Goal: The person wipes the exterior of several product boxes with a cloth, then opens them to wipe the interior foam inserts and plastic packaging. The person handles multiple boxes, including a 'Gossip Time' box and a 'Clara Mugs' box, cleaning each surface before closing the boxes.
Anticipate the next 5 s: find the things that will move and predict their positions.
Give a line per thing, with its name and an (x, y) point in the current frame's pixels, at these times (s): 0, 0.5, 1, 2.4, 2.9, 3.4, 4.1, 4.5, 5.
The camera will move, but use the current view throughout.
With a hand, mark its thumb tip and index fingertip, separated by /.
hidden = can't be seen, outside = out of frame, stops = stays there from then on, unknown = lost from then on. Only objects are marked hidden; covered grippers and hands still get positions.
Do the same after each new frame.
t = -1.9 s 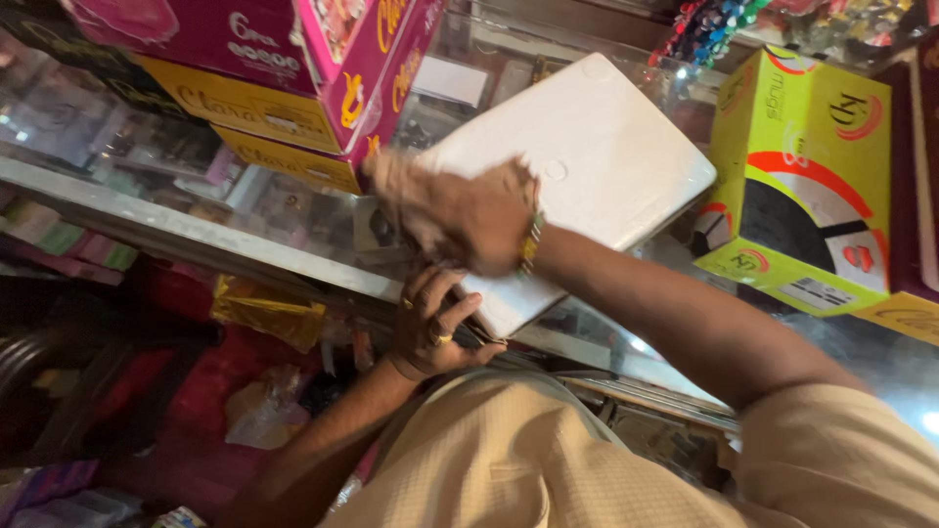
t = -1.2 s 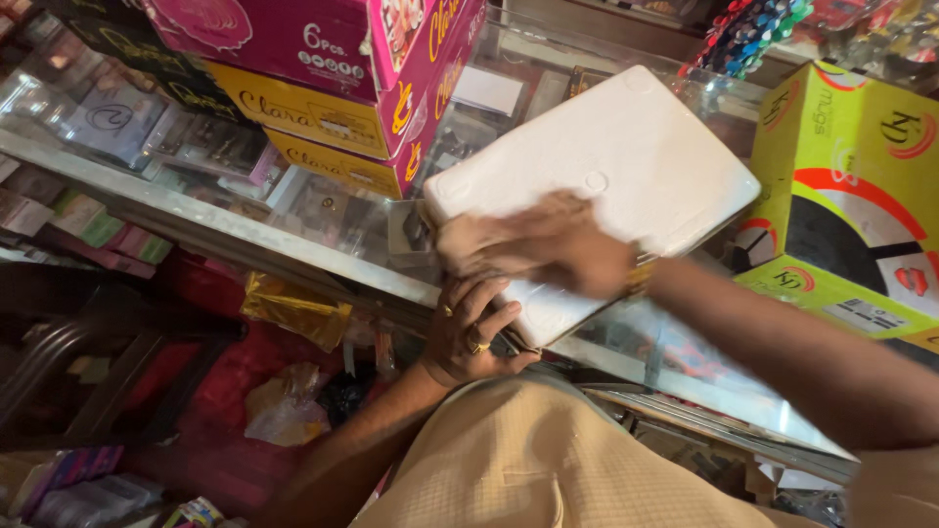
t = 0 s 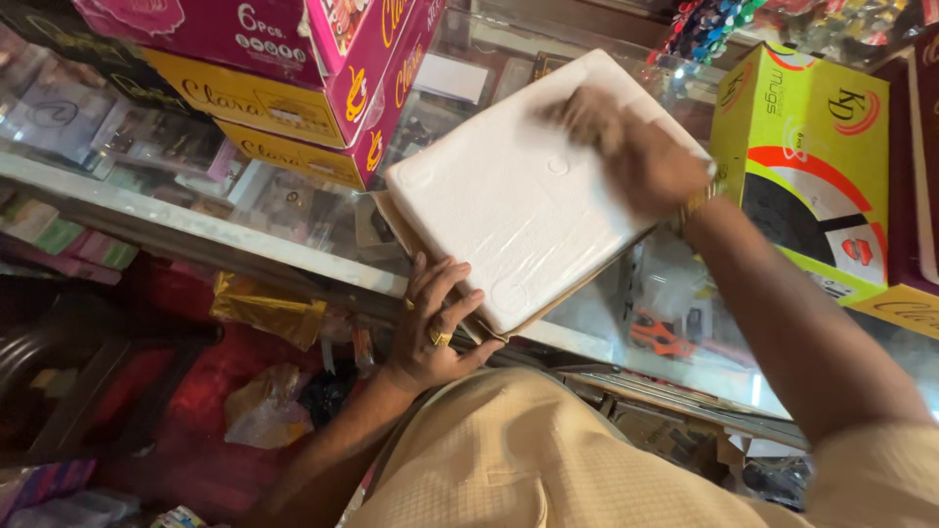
brown cloth: (594, 120) (505, 248) (457, 228) (524, 203) (589, 257) (649, 196) (586, 191) (504, 272) (610, 141)
left hand: (500, 344)/(477, 298) (505, 347)/(459, 276) (461, 266)/(415, 205) (588, 285)/(603, 210) (613, 264)/(637, 235) (623, 240)/(630, 221) (538, 258)/(529, 186) (488, 267)/(390, 212) (478, 222)/(389, 173)
right hand: (621, 134)/(588, 148) (557, 281)/(522, 243) (506, 272)/(488, 232) (622, 178)/(610, 148) (730, 160)/(717, 120) (761, 182)/(733, 141) (610, 113)/(636, 84) (468, 255)/(435, 220) (653, 91)/(669, 99)

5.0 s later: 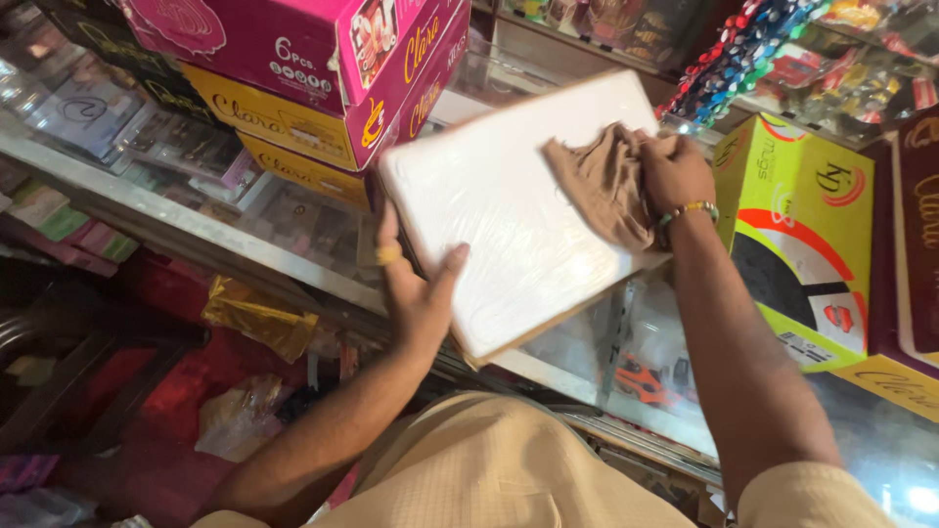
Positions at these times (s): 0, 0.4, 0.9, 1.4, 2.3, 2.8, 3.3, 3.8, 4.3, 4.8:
brown cloth: (606, 183) (617, 240) (634, 328) (630, 360) (676, 432) (574, 346) (607, 137) (461, 174) (523, 129) (504, 277)
white foam tray of six pink glass bowls: (525, 210) (592, 245) hidden hidden (592, 206) (555, 194) (496, 175) (504, 181) stops
colorful Gossip Time cardboard box: (491, 355) (576, 168) (556, 221) (567, 204) (768, 210) (789, 200) stops
left hand: (466, 246)/(389, 192) (513, 285)/(510, 222) (533, 349)/(570, 329) (501, 211)/(484, 165) (827, 350)/(873, 314) (490, 224)/(476, 182) (509, 299)/(508, 271) (474, 305)/(468, 260) (475, 320)/(464, 271) (474, 318)/(451, 284)
right hand: (648, 142)/(664, 150) (685, 147)/(679, 137) (625, 276)/(620, 276) (622, 312)/(613, 297) (699, 367)/(694, 381) (564, 300)/(579, 276) (679, 40)/(628, 59) (479, 212)/(460, 179) (508, 113)/(525, 80) (521, 233)/(485, 230)

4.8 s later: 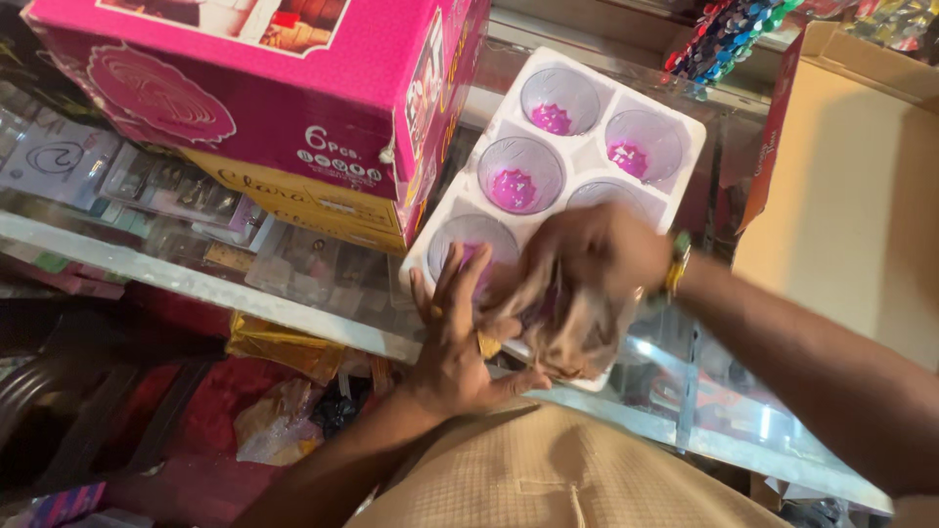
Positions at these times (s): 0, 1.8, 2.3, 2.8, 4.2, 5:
brown cloth: (565, 315) (494, 177) (645, 137) (620, 182) (663, 145) (495, 241)
left hand: (547, 379)/(509, 335) (557, 353)/(467, 250) (560, 385)/(503, 269) (543, 341)/(489, 264) (557, 356)/(515, 262) (558, 367)/(489, 268)
right hand: (577, 260)/(537, 263) (525, 175)/(515, 153) (652, 158)/(656, 119) (625, 164)/(602, 149) (667, 165)/(687, 129) (527, 277)/(497, 230)

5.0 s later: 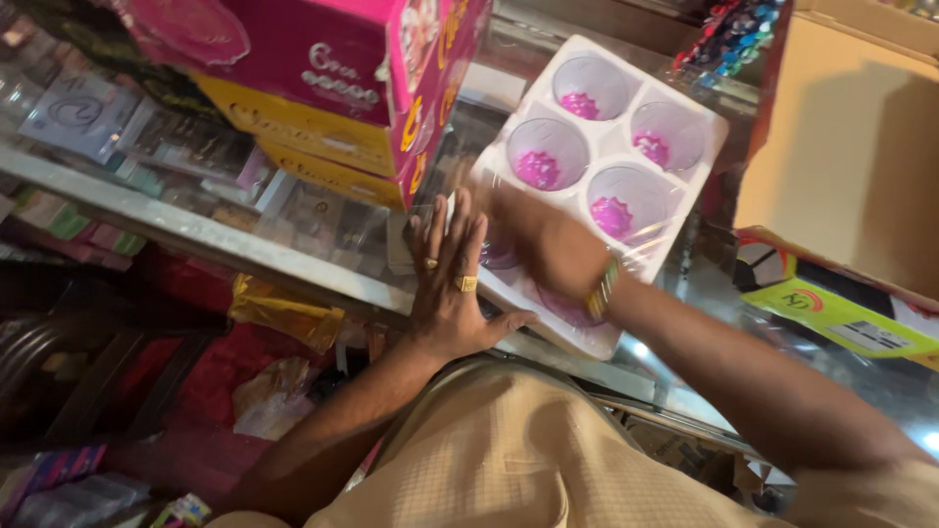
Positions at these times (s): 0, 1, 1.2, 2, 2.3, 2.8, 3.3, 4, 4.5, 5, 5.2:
brown cloth: (491, 205) (631, 95) (497, 164) (608, 262) (566, 119) (570, 103) (591, 168) (563, 60) (628, 72) (608, 194) (618, 178)
left hand: (539, 318)/(479, 216) (531, 316)/(494, 230) (534, 322)/(480, 235) (541, 325)/(517, 279) (532, 299)/(513, 300) (504, 285)/(448, 249) (491, 292)/(411, 250) (497, 310)/(445, 255) (497, 318)/(461, 260) (494, 311)/(464, 261) (488, 310)/(460, 260)
right hand: (520, 243)/(494, 193) (624, 121)/(635, 83) (528, 206)/(506, 170) (623, 287)/(580, 276) (556, 161)/(544, 133) (542, 138)/(541, 57) (608, 204)/(591, 193) (577, 89)/(558, 71) (636, 110)/(628, 86) (639, 203)/(613, 189) (616, 232)/(594, 188)

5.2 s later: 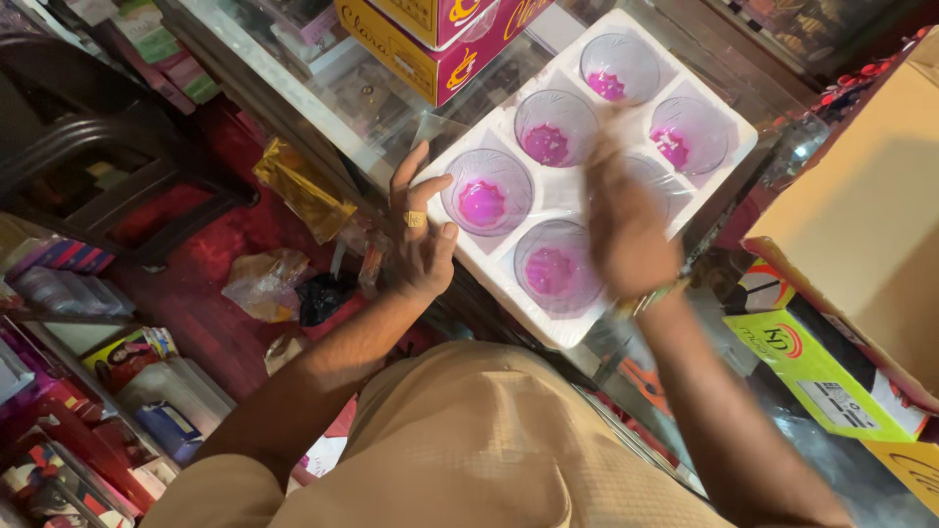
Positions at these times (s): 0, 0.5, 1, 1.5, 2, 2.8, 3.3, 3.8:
brown cloth: (613, 154) (640, 61) (467, 285) (649, 350) (729, 333) (593, 364) (617, 197) (532, 107)
colorful Gossip Time cardboard box: (866, 227) (866, 227) (866, 227) (866, 227) (909, 161) (604, 191) (595, 198) (602, 199)
left hand: (447, 224)/(443, 176) (446, 228)/(445, 184) (456, 220)/(445, 180) (763, 299)/(839, 257) (818, 245)/(803, 227) (505, 271)/(487, 226) (486, 194)/(471, 139) (462, 169)/(469, 157)
right hand: (597, 209)/(587, 153) (664, 97)/(655, 58) (510, 345)/(475, 311) (725, 329)/(694, 315) (864, 351)/(761, 299) (618, 320)/(636, 292) (580, 280)/(598, 228) (540, 174)/(537, 136)

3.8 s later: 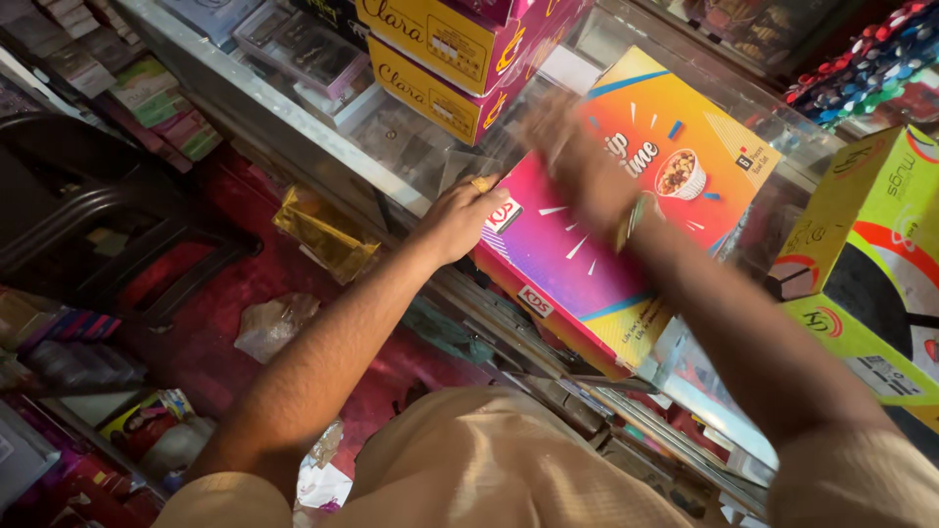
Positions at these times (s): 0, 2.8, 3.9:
brown cloth: (555, 129) outside (583, 69)
colorful Gossip Time cardboard box: (631, 205) outside hidden
right hand: (569, 189)/(560, 155) outside outside

